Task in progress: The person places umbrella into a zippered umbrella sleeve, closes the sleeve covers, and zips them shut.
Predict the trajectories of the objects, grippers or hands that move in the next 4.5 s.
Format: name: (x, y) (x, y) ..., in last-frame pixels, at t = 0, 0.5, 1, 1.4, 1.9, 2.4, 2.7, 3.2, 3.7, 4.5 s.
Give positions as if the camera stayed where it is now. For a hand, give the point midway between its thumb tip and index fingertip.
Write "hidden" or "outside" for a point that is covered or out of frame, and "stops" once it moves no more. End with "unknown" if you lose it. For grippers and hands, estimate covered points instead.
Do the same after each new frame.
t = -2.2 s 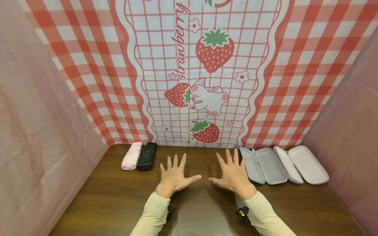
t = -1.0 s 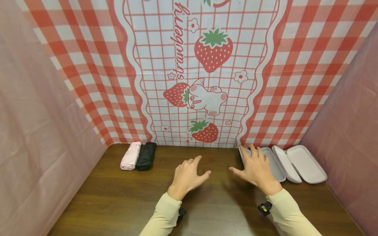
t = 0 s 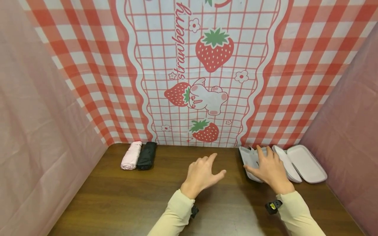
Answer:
black zippered umbrella case with grey lining: (260, 163) (260, 163) (260, 163) (260, 164) (258, 164) (253, 165) (250, 167) (246, 169) (240, 168) (228, 168)
left hand: (224, 162) (232, 167) (238, 172) (238, 175) (239, 177) (238, 177) (238, 174) (234, 172) (226, 176) (214, 174)
right hand: (254, 155) (262, 159) (270, 165) (280, 168) (281, 170) (277, 173) (276, 175) (270, 172) (261, 170) (249, 171)

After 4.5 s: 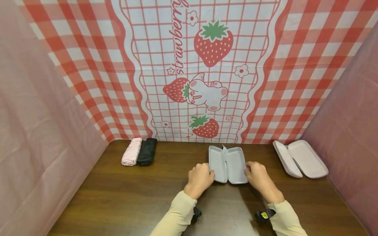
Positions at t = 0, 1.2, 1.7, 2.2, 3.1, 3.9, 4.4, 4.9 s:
black zippered umbrella case with grey lining: (227, 165) (209, 164) (205, 165) (202, 165) (200, 168) (203, 176) (203, 180) (202, 182)
left hand: (214, 171) (196, 165) (192, 166) (189, 165) (186, 170) (188, 180) (188, 181) (187, 184)
right hand: (249, 167) (229, 167) (226, 168) (223, 168) (221, 171) (224, 179) stops

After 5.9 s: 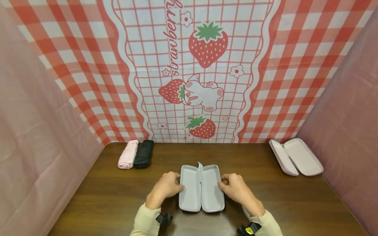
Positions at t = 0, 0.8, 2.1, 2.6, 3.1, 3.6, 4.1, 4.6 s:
black folded umbrella: (144, 154) (144, 154) (144, 154) (144, 154) (146, 151) (151, 156) (151, 158) (155, 163)
left hand: (186, 182) (176, 174) (158, 156) (158, 153) (155, 154) (155, 156) (154, 158) (159, 162)

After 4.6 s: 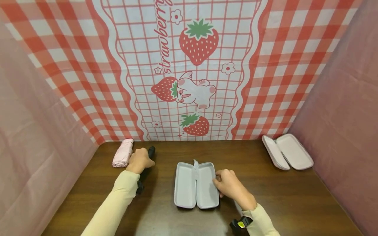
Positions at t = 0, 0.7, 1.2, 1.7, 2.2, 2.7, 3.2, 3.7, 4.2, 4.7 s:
black folded umbrella: (148, 161) (162, 163) (169, 164) (174, 170) (180, 179) (182, 181) (186, 181) stops
left hand: (154, 160) (168, 159) (174, 160) (180, 166) (184, 176) (187, 176) (190, 177) (187, 176) stops

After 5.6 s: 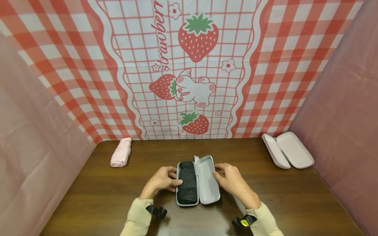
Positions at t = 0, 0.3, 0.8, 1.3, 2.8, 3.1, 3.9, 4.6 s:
black zippered umbrella case with grey lining: (198, 182) (198, 181) (196, 181) (194, 181) (189, 181) (188, 182) (188, 182) (191, 183)
left hand: (184, 176) (184, 176) (182, 178) (182, 177) (178, 173) (183, 170) (186, 176) (192, 180)
right hand: (217, 169) (216, 168) (214, 169) (206, 170) (198, 182) stops

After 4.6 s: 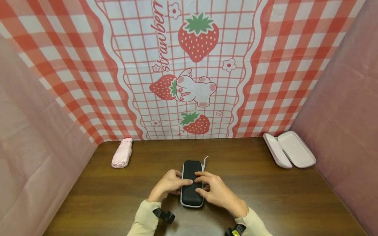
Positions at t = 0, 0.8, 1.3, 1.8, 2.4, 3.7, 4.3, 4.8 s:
left hand: (193, 181) (197, 172) (199, 174) (200, 176) (200, 175) (200, 176) (200, 175) (198, 174)
right hand: (198, 185) (201, 177) (210, 168) (215, 162) (211, 167) (214, 173) stops

